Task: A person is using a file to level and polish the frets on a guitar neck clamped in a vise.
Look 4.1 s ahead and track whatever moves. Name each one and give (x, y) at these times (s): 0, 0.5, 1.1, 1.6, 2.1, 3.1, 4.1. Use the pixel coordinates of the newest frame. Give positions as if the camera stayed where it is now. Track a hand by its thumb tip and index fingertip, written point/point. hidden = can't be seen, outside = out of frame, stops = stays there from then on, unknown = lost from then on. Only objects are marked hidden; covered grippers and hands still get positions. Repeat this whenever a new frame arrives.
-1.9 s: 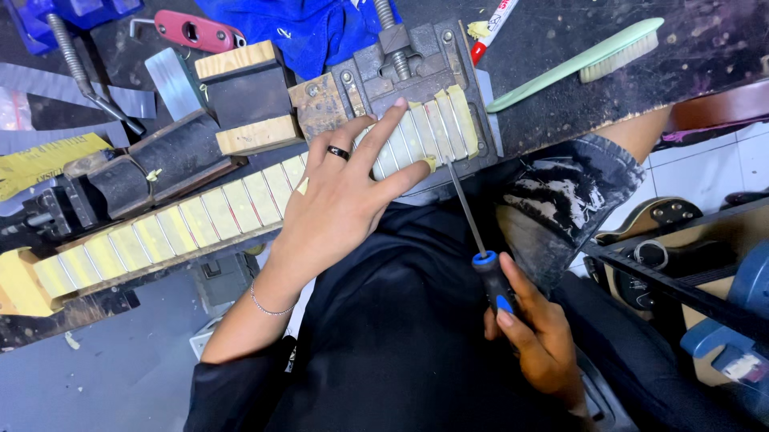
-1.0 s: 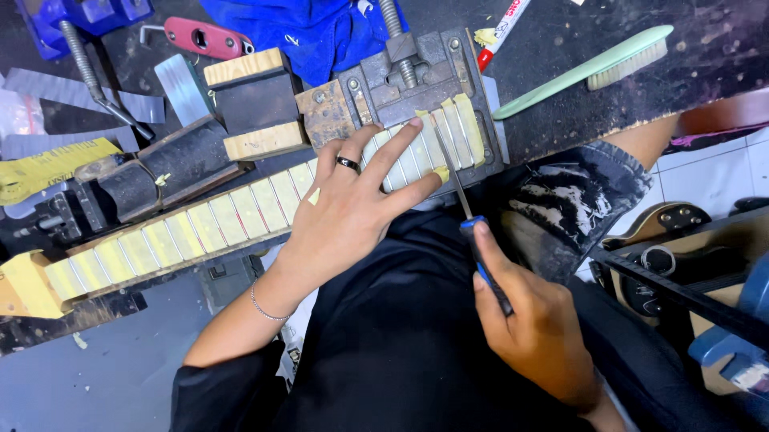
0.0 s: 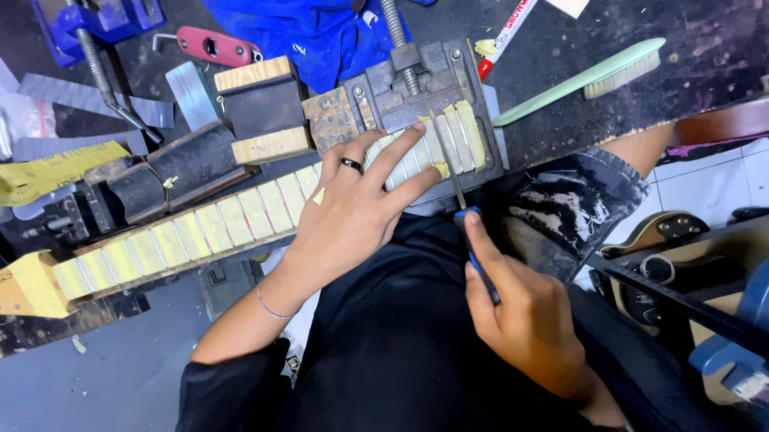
metal file with black and blue handle: (465, 215) (466, 209) (476, 238) (482, 249) (474, 223) (462, 199) (474, 234)
left hand: (393, 188)/(432, 174) (399, 188)/(432, 171) (405, 185)/(430, 167) (409, 182)/(429, 161) (411, 185)/(429, 160) (420, 187)/(425, 152) (419, 187)/(424, 153)
right hand: (474, 271)/(475, 222) (474, 269)/(476, 216) (485, 296)/(490, 236) (498, 302)/(496, 238) (489, 283)/(486, 219) (475, 262)/(474, 199) (490, 287)/(490, 221)

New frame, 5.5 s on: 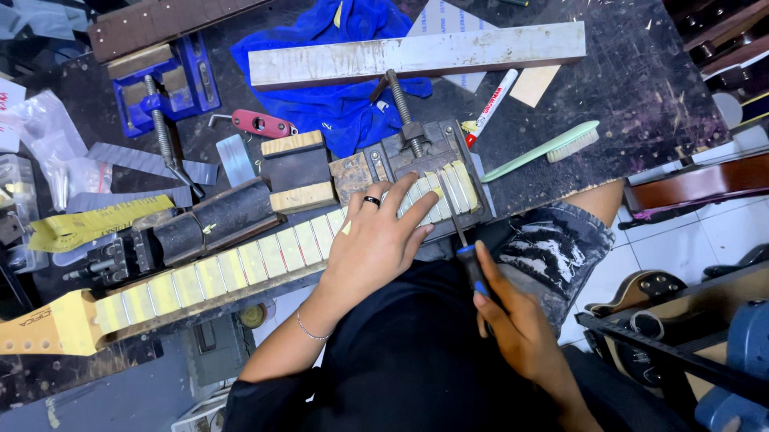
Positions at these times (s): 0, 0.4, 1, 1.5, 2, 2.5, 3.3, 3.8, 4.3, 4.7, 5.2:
metal file with black and blue handle: (466, 250) (470, 271) (473, 270) (480, 292) (483, 291) (467, 248) (476, 279) (478, 284) (480, 295) stops
left hand: (428, 227)/(431, 200) (430, 227)/(431, 199) (433, 227)/(429, 200) (423, 226)/(440, 219) (421, 224)/(440, 218) (419, 229)/(443, 219) (405, 224)/(440, 220) stops
right hand: (480, 300)/(479, 246) (482, 320)/(484, 263) (489, 318)/(486, 265) (498, 337)/(487, 288) (505, 326)/(491, 281) (495, 291)/(482, 249) (504, 317)/(489, 276) (502, 318)/(489, 278) (507, 333)/(491, 289) (504, 338)/(492, 293) (502, 324)/(488, 282)

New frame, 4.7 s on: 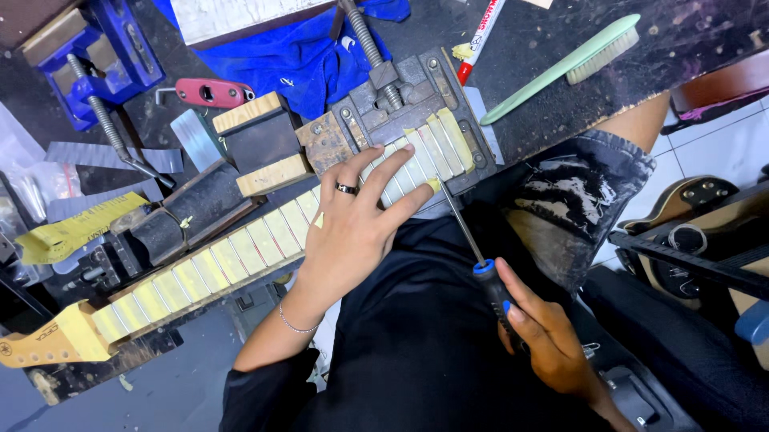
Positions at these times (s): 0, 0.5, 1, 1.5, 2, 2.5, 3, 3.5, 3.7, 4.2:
metal file with black and blue handle: (483, 266) (481, 262) (462, 215) (479, 260) (482, 253) (478, 256) (475, 253) (471, 241) (466, 232) (476, 250)
left hand: (389, 200)/(426, 190) (392, 198)/(424, 187) (404, 196)/(426, 186) (397, 198)/(424, 185) (413, 198)/(419, 180) stops
right hand: (512, 312)/(499, 260) (509, 297)/(494, 247) (498, 260)/(479, 209) (491, 325)/(496, 255) (497, 314)/(496, 262) (489, 314)/(488, 270) (484, 305)/(484, 261) (486, 292)/(486, 249) (483, 281)/(480, 238) (488, 301)/(489, 255)

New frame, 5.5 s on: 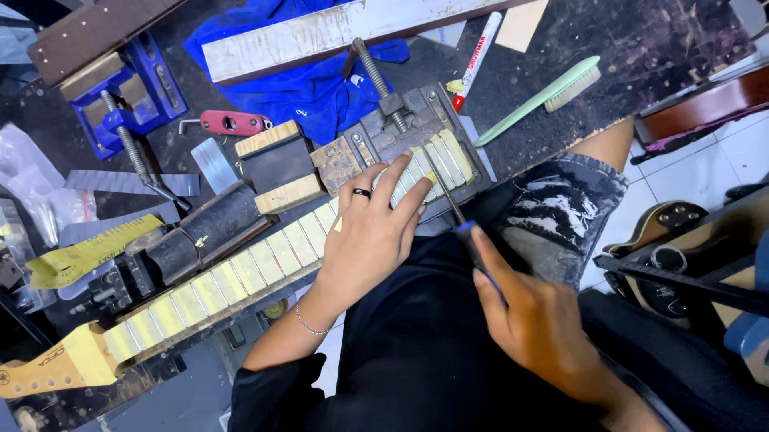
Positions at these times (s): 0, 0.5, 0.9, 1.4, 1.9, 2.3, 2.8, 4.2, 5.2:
metal file with black and blue handle: (465, 227) (467, 229) (475, 244) (463, 230) (453, 217) (455, 213) (472, 240) (464, 225) (488, 265)
left hand: (421, 208)/(427, 188) (417, 206)/(424, 183) (418, 207)/(425, 184) (420, 208)/(425, 189) (416, 207)/(424, 189) (417, 204)/(428, 194) (407, 208)/(430, 194) stops
right hand: (483, 284)/(480, 237) (483, 281)/(480, 230) (487, 290)/(483, 244) (475, 284)/(470, 241) (470, 273)/(461, 231) (469, 270)/(465, 228) (486, 288)/(484, 244) (485, 280)/(481, 238) (513, 311)/(500, 263)

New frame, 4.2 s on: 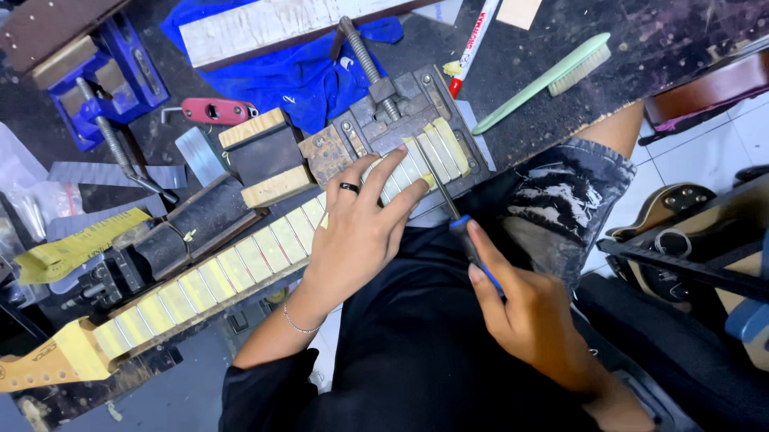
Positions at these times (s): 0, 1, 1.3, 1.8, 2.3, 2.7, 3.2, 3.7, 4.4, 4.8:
metal file with black and blue handle: (460, 223) (486, 263) (478, 227) (475, 233) (472, 235) (488, 265) (486, 259) (488, 255) (470, 230) (485, 255)
left hand: (402, 210)/(423, 192) (398, 207)/(428, 190) (388, 208)/(426, 195) (394, 209)/(429, 195) (393, 211)/(429, 195) (391, 208)/(427, 194) (401, 206)/(425, 186) (403, 200)/(423, 180) stops
right hand: (481, 281)/(478, 237) (510, 311)/(498, 261) (512, 268)/(493, 223) (506, 283)/(492, 236) (496, 286)/(489, 239) (510, 314)/(502, 266) (510, 306)/(501, 256) (519, 299)/(504, 253) (497, 283)/(489, 235) (512, 306)/(501, 251)

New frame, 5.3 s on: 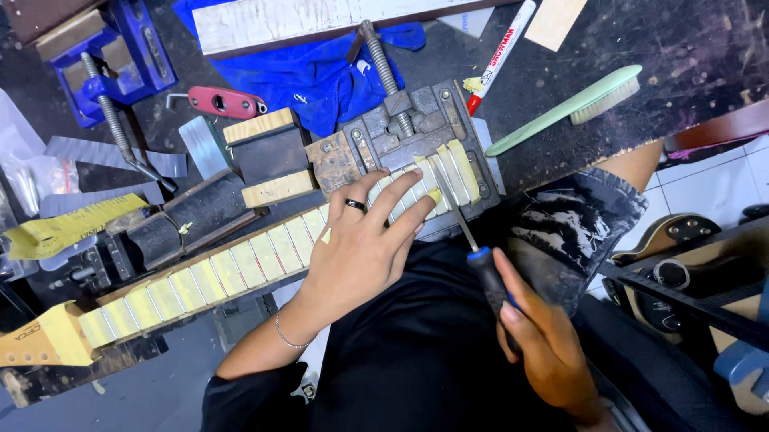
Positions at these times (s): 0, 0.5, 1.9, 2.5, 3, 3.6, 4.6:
metal file with black and blue handle: (478, 254) (475, 246) (488, 288) (495, 298) (482, 279) (485, 278) (484, 261)
left hand: (410, 222)/(427, 200) (411, 222)/(430, 201) (393, 227)/(430, 212) (395, 224)/(432, 216) (409, 222)/(426, 200) stops
right hand: (507, 306)/(494, 250) (501, 304)/(490, 246) (507, 345)/(503, 290) (526, 349)/(513, 296) (510, 332)/(499, 280) (510, 335)/(500, 277) (511, 317)/(499, 258)

